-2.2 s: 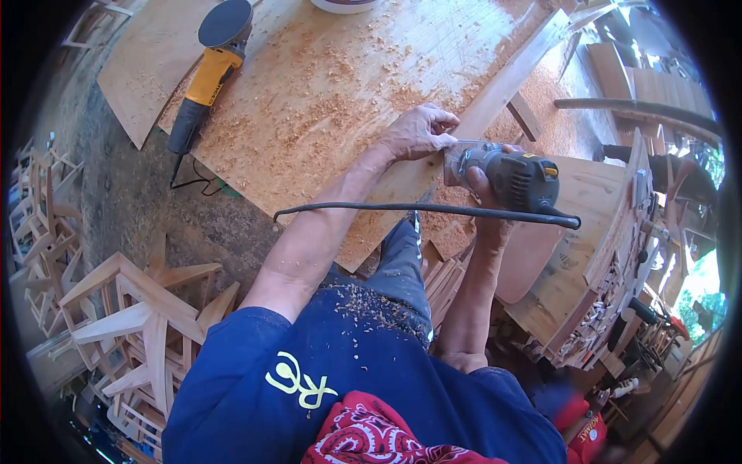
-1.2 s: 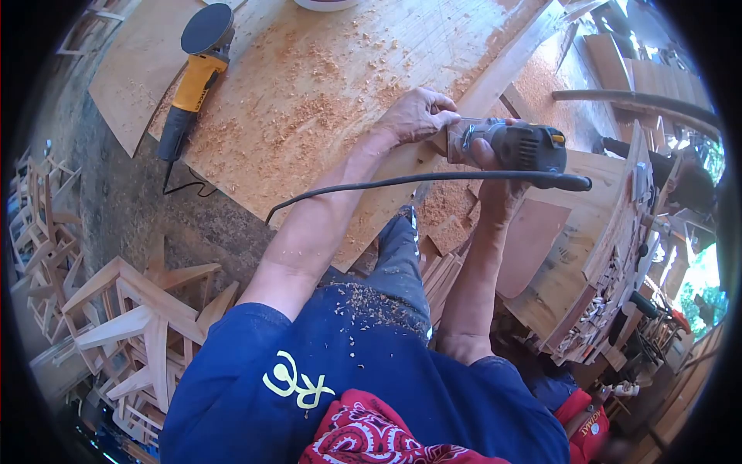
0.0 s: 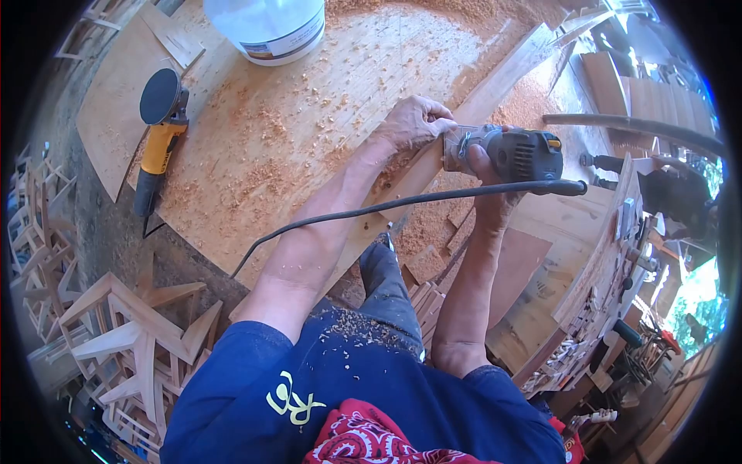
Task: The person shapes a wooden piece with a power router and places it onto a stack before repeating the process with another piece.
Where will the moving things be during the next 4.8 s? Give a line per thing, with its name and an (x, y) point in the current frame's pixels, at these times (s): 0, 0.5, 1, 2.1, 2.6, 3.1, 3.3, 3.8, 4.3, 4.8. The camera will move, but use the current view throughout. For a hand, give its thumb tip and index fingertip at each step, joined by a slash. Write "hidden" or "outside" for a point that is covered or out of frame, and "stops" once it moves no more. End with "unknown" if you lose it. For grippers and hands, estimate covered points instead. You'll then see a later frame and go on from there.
gray corded trim router: (507, 154) (527, 126) (544, 106) (565, 66) (570, 58) (572, 51) (574, 49) (577, 41) (579, 35) (581, 30)
long wooden rail: (471, 113) (475, 104) (474, 113) (493, 84) (498, 79) (503, 75) (503, 72) (506, 69) stops
left hand: (454, 127)/(450, 121) (469, 105)/(467, 102) (486, 86)/(484, 84) (519, 51)/(513, 51) (526, 43)/(520, 44) (531, 38)/(525, 38) (534, 35)/(527, 35) (538, 31)/(532, 30) (543, 25)/(536, 24) (545, 22)/(539, 21)
right hand: (475, 151)/(510, 131) (499, 119)/(526, 109) (517, 97)/(539, 91) (546, 59)/(564, 52) (550, 50)/(565, 44) (556, 45)/(570, 39) (557, 42)/(571, 37) (562, 34)/(575, 32) (567, 28)/(578, 27) (570, 23)/(580, 22)

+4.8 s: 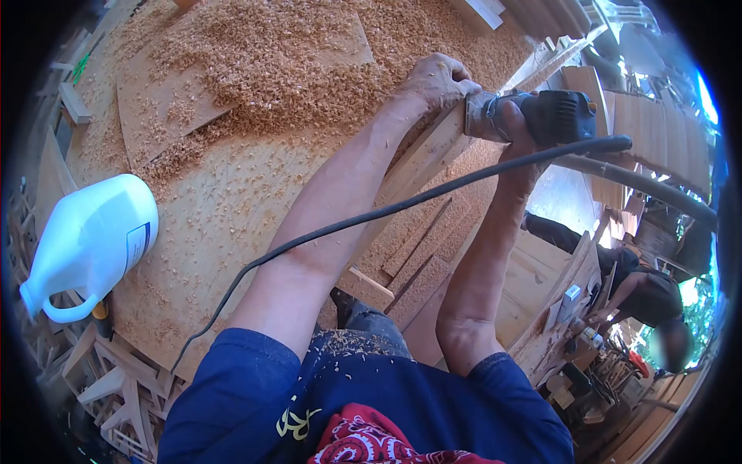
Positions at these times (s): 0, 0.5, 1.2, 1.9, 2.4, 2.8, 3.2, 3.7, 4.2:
gray corded trim router: (533, 118) (547, 182) (485, 431) (455, 423) (454, 419) (449, 413) (449, 414) (449, 415) (407, 423)
long wooden rail: (388, 197) (369, 227) (584, 401) (338, 244) (298, 262) (303, 322) (336, 316) (331, 297) (321, 291)
left hand: (476, 89)/(469, 86) (439, 185)/(408, 109) (608, 388)/(664, 343) (339, 261)/(356, 263) (323, 259)/(260, 224) (316, 330)/(305, 259) (337, 312)/(341, 267) (334, 298)/(322, 265) (346, 284)/(331, 230)
right hand: (511, 108)/(538, 97) (513, 173)/(547, 161) (467, 426)/(504, 417) (434, 424)/(466, 413) (423, 423)/(463, 406) (422, 415)/(457, 401) (420, 421)/(456, 402) (424, 419)/(451, 407) (374, 428)/(406, 405)

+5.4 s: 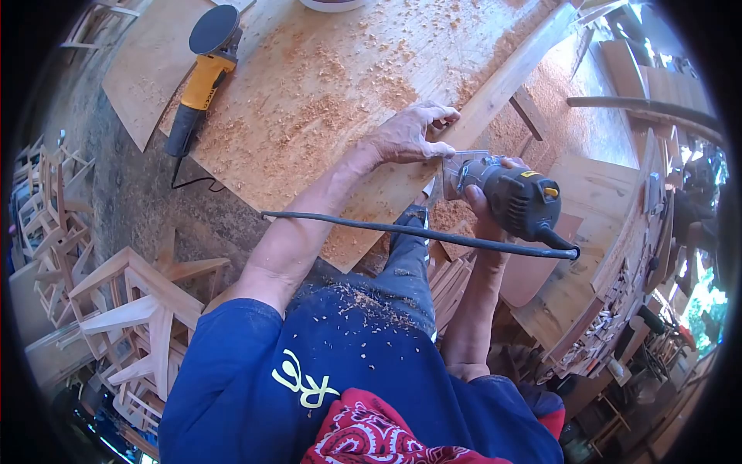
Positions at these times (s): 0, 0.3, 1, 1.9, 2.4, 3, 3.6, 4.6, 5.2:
gray corded trim router: (506, 193) (501, 184) (498, 175) (494, 180) (494, 182) (501, 172) (515, 153) (546, 112) (560, 87)
long wooden rail: (492, 102) (487, 99) (490, 94) (490, 91) (492, 90) (494, 89) (500, 84) (513, 69) (512, 71)
left hand: (452, 154)/(458, 115) (444, 148)/(456, 118) (445, 140)/(453, 121) (444, 145)/(454, 122) (438, 153)/(454, 123) (445, 145)/(455, 121) (456, 126)/(459, 115) (486, 91)/(486, 84) (504, 72)/(504, 67)
right hand: (467, 188)/(506, 163) (462, 181)/(502, 155) (458, 169)/(499, 145) (454, 174)/(496, 148) (450, 176)/(492, 150) (456, 166)/(502, 140) (474, 148)/(514, 125) (512, 106)/(542, 89) (531, 80)/(556, 69)

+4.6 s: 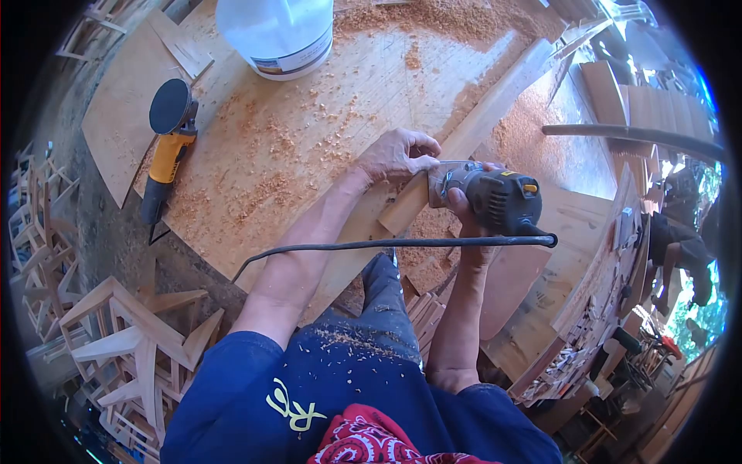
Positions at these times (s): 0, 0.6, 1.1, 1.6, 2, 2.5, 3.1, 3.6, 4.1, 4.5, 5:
gray corded trim router: (489, 196) (512, 161) (525, 138) (541, 120) (550, 104) (559, 87) (566, 74) (571, 64) (575, 54) (578, 47) (579, 44)
long wooden rail: (466, 137) (466, 136) (459, 142) (468, 135) (474, 124) (480, 116) (487, 110) (494, 102) (499, 95) (501, 92) (499, 98)
left hand: (434, 164)/(437, 153) (457, 139)/(458, 131) (470, 121)/(469, 112) (486, 104)/(484, 99) (496, 89)/(494, 86) (508, 76)/(506, 72) (520, 63)/(517, 59) (527, 54)/(522, 49) (537, 45)/(530, 39) (543, 39)/(534, 33) (547, 33)/(537, 28)
right hand: (451, 193)/(489, 169) (479, 158)/(511, 138) (493, 140)/(518, 118) (513, 118)/(538, 100) (524, 99)/(546, 86) (537, 81)/(556, 71) (545, 69)/(561, 60) (554, 59)/(567, 52) (561, 50)/(572, 43) (565, 42)/(577, 36) (567, 36)/(578, 34)

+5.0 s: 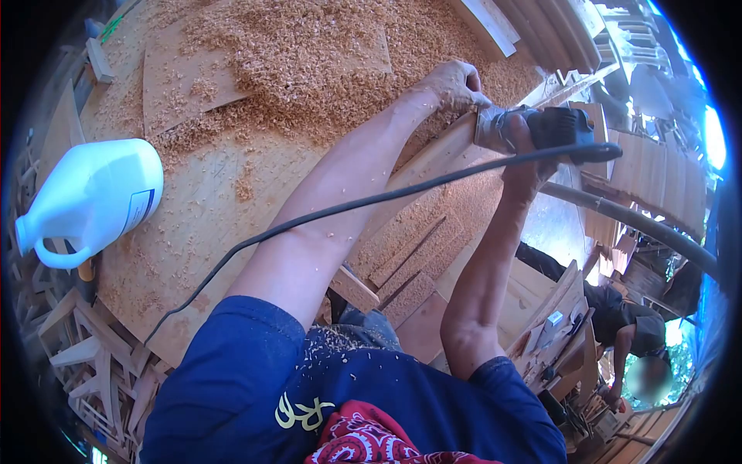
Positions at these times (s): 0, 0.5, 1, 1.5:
gray corded trim router: (536, 132) (518, 138) (192, 245) (225, 215)
long wooden rail: (373, 213) (354, 202) stops
left hand: (488, 106)/(475, 95) (520, 189)/(566, 107) (178, 308)/(126, 267) (269, 343)/(248, 314)
right hand: (518, 119)/(541, 114) (471, 150)/(517, 112) (237, 247)/(202, 185) (236, 234)/(212, 206)

